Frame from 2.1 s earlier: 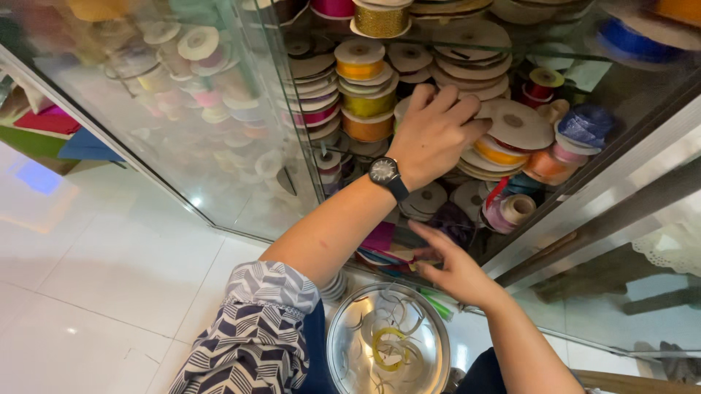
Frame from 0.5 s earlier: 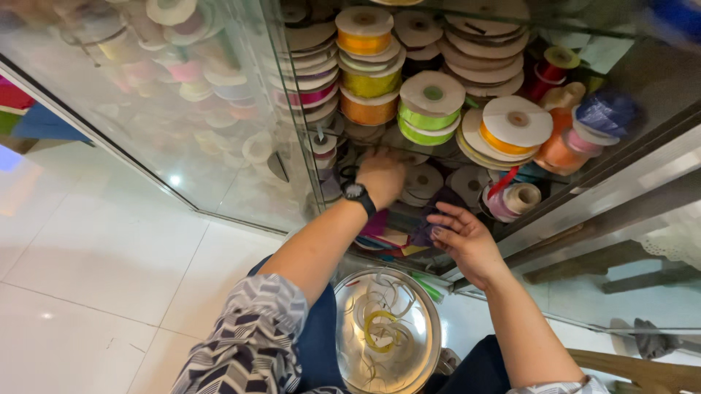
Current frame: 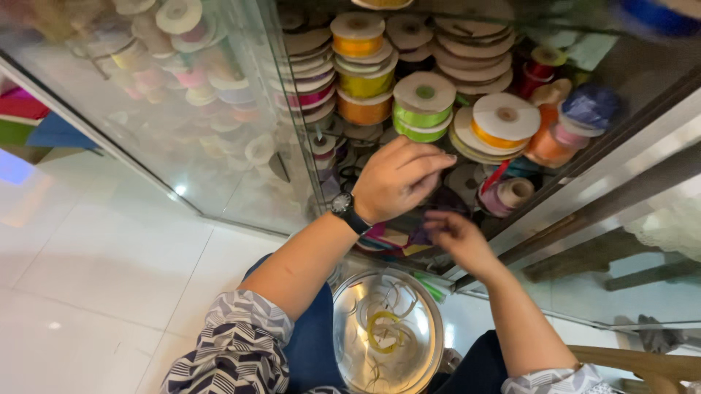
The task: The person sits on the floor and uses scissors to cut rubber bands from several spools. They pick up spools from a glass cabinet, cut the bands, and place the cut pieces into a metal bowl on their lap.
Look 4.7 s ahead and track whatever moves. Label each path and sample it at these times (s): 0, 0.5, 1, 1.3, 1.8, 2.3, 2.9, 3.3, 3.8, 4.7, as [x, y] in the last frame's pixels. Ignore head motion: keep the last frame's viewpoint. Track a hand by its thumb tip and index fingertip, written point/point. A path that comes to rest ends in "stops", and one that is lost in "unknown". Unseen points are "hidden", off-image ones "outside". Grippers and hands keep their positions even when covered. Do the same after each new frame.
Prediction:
orange ribbon spool with white sides: [505, 120] [506, 118] [508, 120] [484, 242] [439, 164] [455, 164] stops
thin white spool with green ribbon: [478, 139] [478, 139] [478, 139] [478, 139] [478, 139] [478, 139] [512, 121] [498, 116] [491, 225] [461, 237]
black-handled scissors: [347, 177] [347, 177] [347, 177] [347, 177] [347, 177] [347, 177] [347, 177] [347, 177] [347, 177] [378, 183]
left hand: [443, 165]/[456, 159] [512, 147]/[516, 123] [500, 134]/[513, 126] [467, 239]/[475, 239] [433, 163]/[434, 157] [453, 169]/[462, 172] [486, 152]/[490, 144] [487, 130]/[489, 128] [459, 228]/[459, 224] [374, 173]/[376, 172]
right hand: [433, 237]/[428, 213] [429, 233]/[423, 214] [433, 228]/[430, 213] [421, 248]/[418, 241] [419, 277]/[415, 257] [420, 273]/[416, 254] [417, 272]/[410, 251] [422, 245]/[417, 219] [462, 229]/[455, 202] [452, 237]/[455, 221]

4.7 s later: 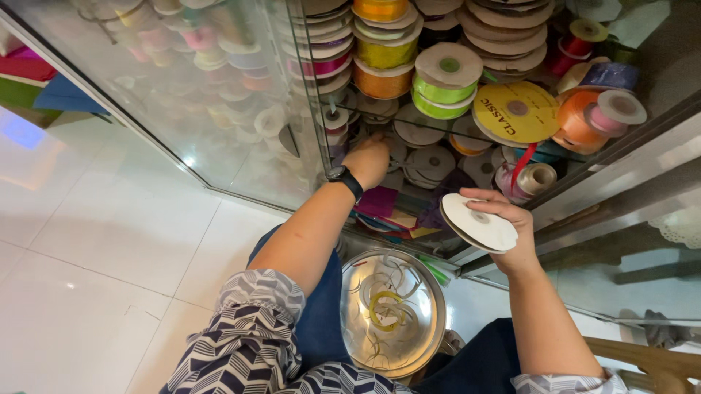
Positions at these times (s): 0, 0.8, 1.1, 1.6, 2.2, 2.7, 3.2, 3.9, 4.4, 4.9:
thin white spool with green ribbon: [479, 222] [492, 199] [503, 210] [517, 231] [495, 224] [490, 225] [489, 225] [490, 214] [484, 219] [478, 225]
black-handled scissors: [389, 162] [391, 157] [400, 172] [439, 228] [431, 226] [431, 222] [430, 223] [431, 218] stops
left hand: [384, 152]/[386, 151] [374, 149]/[372, 157] [373, 176]/[378, 165] [438, 278]/[426, 211] [435, 265]/[416, 216] [435, 264]/[415, 214] [421, 249]/[403, 228] [412, 235]/[417, 222] [404, 235]/[416, 208] [400, 224]/[407, 210]
right hand: [463, 222]/[467, 205] [472, 210]/[469, 201] [489, 214]/[486, 203] [493, 243]/[508, 221] [477, 233]/[488, 223] [467, 235]/[474, 231] [464, 237]/[478, 232] [477, 216]/[491, 201] [463, 221]/[471, 217] [455, 234]/[466, 224]

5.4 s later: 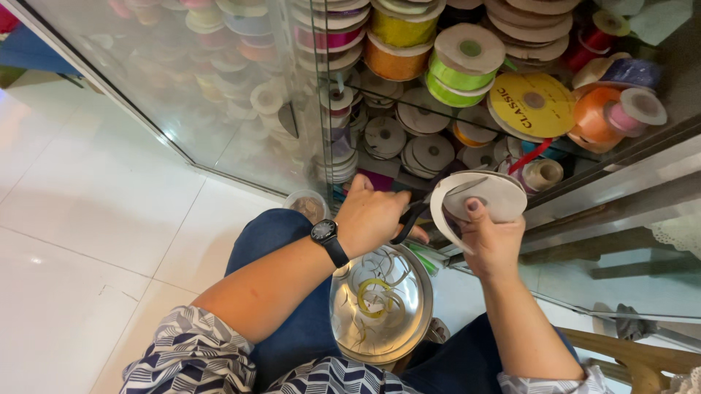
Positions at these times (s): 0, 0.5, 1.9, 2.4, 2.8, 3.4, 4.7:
thin white spool with green ribbon: [483, 198] [483, 205] [485, 206] [485, 198] [466, 202] [470, 215] [446, 217]
black-handled scissors: [421, 204] [420, 201] [419, 204] [423, 197] [417, 200] [419, 210] [396, 205]
left hand: [399, 225]/[407, 206] [391, 212]/[400, 198] [390, 218]/[395, 211] [393, 214]/[404, 198] [396, 216]/[399, 194] [394, 212]/[396, 207] [443, 228]/[439, 201]
right hand: [467, 195]/[478, 185] [461, 207]/[476, 201] [455, 215]/[469, 209] [473, 200]/[483, 203] [453, 203]/[466, 202] [458, 215]/[463, 209] [440, 221]/[448, 209]

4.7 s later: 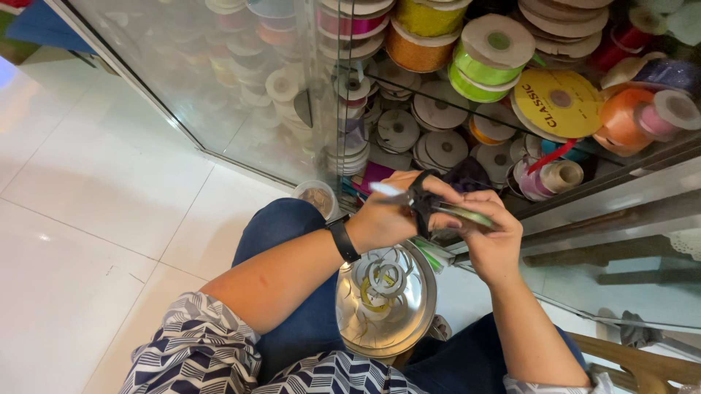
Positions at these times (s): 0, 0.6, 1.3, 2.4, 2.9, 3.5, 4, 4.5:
thin white spool with green ribbon: [462, 214] [504, 216] [499, 216] [485, 229] [488, 227] [472, 215] [494, 216] [492, 223]
black-handled scissors: [413, 199] [443, 208] [444, 220] [439, 226] [436, 223] [415, 176] [438, 213] [444, 220]
left hand: [460, 225]/[458, 198] [445, 260]/[426, 200] [438, 259]/[419, 218] [429, 259]/[418, 212] [418, 232]/[403, 222] [455, 222]/[450, 202] [434, 261]/[418, 204] [436, 263]/[420, 209]
right hand: [455, 218]/[463, 206] [498, 211]/[499, 202] [478, 216]/[490, 207] [452, 232]/[476, 237] [465, 229]/[470, 220] [462, 210]/[470, 190] [477, 222]/[491, 207] [461, 226]/[476, 213]

